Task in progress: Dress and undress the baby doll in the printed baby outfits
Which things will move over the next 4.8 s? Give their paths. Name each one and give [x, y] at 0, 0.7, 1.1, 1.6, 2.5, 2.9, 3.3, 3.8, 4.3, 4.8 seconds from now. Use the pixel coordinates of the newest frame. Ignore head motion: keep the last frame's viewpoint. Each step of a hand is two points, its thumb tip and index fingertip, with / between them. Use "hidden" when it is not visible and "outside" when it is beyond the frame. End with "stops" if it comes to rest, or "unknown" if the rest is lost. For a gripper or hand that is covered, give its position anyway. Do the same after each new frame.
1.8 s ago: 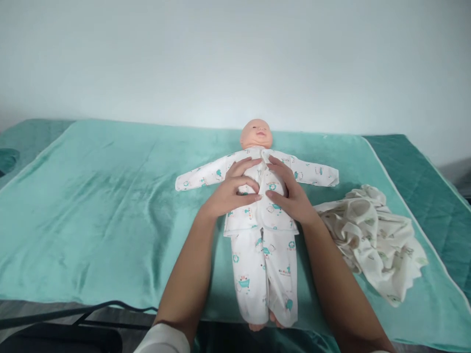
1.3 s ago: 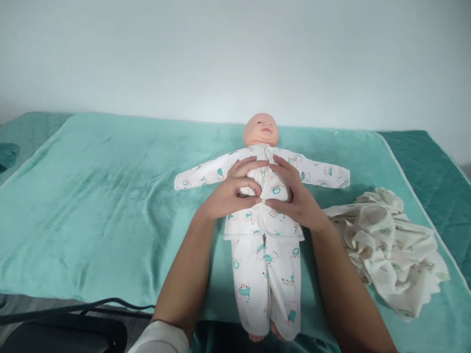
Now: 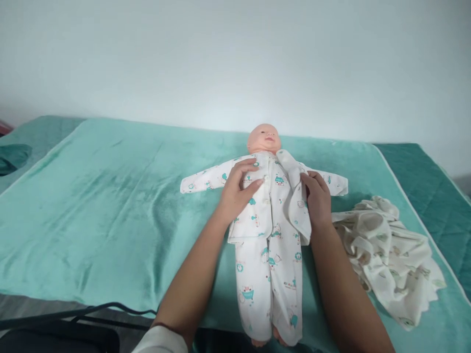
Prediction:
baby doll: [267, 196] [267, 196] [267, 196] [267, 196] [267, 196] [265, 198] [268, 201] [287, 196] [274, 203] [266, 196]
white baby shirt with teal print: [268, 196] [227, 191] [229, 207] [228, 196] [228, 198] [227, 200] [231, 200] [238, 201] [238, 206] [228, 200]
left hand: [261, 181]/[259, 175] [188, 160]/[189, 163] [241, 167]/[244, 159] [218, 164]/[224, 160] [220, 172]/[229, 162] [220, 167]/[222, 164] [217, 168]/[221, 166] [208, 174]/[214, 166] [221, 183]/[217, 165] [211, 182]/[205, 166]

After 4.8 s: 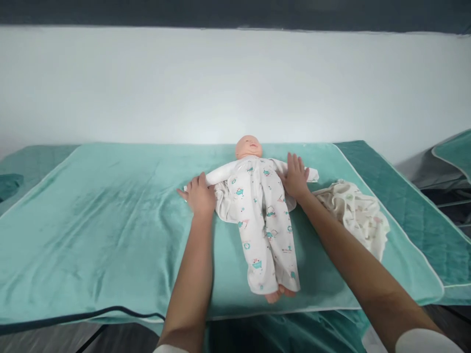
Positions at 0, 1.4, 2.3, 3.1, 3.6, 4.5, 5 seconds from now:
white baby shirt with teal print: [227, 199] [288, 187] [288, 189] [283, 186] [215, 199] stops
left hand: [210, 185]/[204, 172] [277, 170]/[278, 164] [279, 172]/[279, 166] [265, 163]/[268, 157] [269, 169]/[272, 162] [242, 174]/[239, 168] [254, 170]/[255, 170]
right hand: [279, 170]/[288, 154] [295, 168]/[303, 157] [292, 169]/[295, 163] [302, 167]/[297, 164] [309, 165]/[310, 160] [279, 174]/[275, 167] [268, 174]/[263, 168]

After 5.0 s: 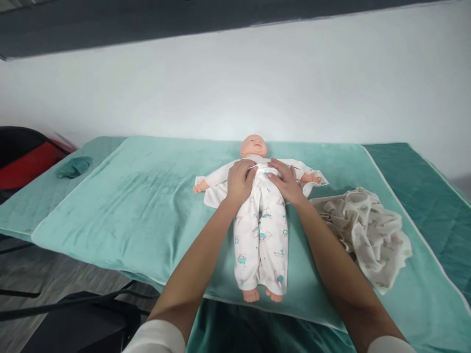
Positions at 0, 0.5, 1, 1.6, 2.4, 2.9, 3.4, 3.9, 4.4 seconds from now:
white baby pants with teal print: [261, 226] [258, 218] [257, 228] [257, 236] [258, 240] [258, 234] [257, 213] [257, 213] [259, 218]
left hand: [254, 168]/[257, 168] [256, 162]/[256, 164] [246, 179]/[244, 189] [241, 188]/[242, 196] [246, 225]/[243, 220] [248, 207]/[247, 204] [248, 189]/[247, 186] [248, 194]/[245, 193] [250, 207]/[247, 202]
right hand: [268, 174]/[266, 166] [269, 174]/[277, 173] [270, 178]/[276, 178] [274, 200]/[286, 208] [280, 213]/[280, 209] [267, 208]/[279, 216] [266, 185]/[275, 194] [267, 183]/[276, 191] [269, 197]/[275, 205]

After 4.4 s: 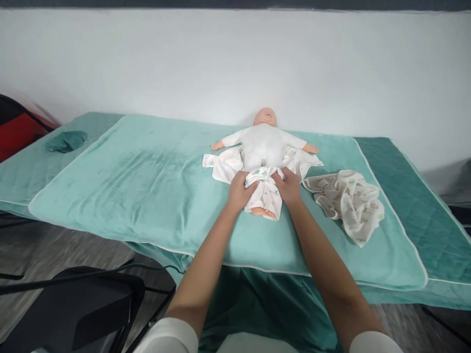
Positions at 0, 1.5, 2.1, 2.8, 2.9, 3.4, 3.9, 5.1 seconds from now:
white baby pants with teal print: [263, 191] [262, 198] [263, 210] [268, 260] [266, 262] [257, 215] [249, 241] [225, 204]
left hand: [255, 182]/[252, 178] [250, 188]/[250, 185] [261, 227]/[255, 200] [236, 241]/[251, 227] [234, 241]/[249, 225] [231, 176]/[226, 168] [214, 161]/[184, 159] [234, 188]/[231, 178]
right hand: [273, 173]/[278, 180] [265, 215]/[272, 193] [265, 217]/[274, 201] [301, 227]/[303, 215] [305, 220]/[309, 209] [326, 108]/[325, 135] [342, 113]/[329, 154] [253, 165]/[251, 165]

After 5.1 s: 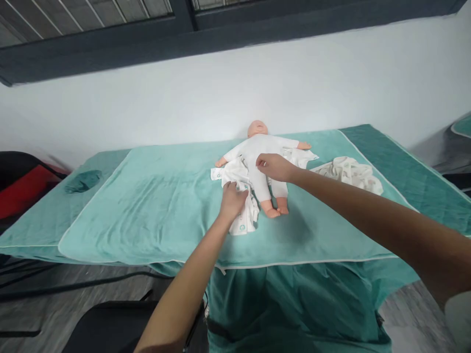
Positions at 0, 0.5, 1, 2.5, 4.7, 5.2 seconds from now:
baby doll: [262, 157] [262, 154] [233, 148] [193, 162] stops
white baby shirt with teal print: [293, 159] [293, 159] [293, 159] [280, 179] hidden outside
white baby pants with teal print: [241, 204] [237, 202] [237, 202] [273, 188] hidden outside
left hand: [245, 190]/[241, 182] [261, 162]/[259, 162] [224, 149]/[229, 154] [267, 194]/[276, 191] unknown
right hand: [258, 167]/[256, 167] [265, 133]/[275, 127] [233, 127]/[248, 122] [278, 182]/[276, 182] [270, 212]/[265, 213] [270, 213]/[266, 214]

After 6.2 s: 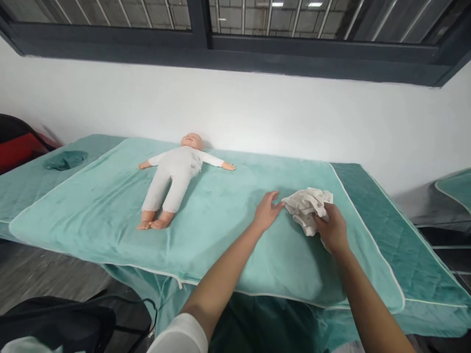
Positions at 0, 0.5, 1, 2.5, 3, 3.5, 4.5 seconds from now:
cream printed baby shirt: [308, 208] [280, 196] [293, 199] [308, 207] [303, 208] [274, 207] [271, 207]
cream printed baby pants: [313, 212] [282, 203] [252, 195] [273, 214] [441, 236] [354, 223] [357, 231]
right hand: [313, 214]/[316, 206] [299, 183]/[295, 181] [340, 197]/[334, 190] [268, 210]/[271, 202] [419, 230]/[436, 219] [349, 221]/[377, 212] [349, 227]/[363, 229]

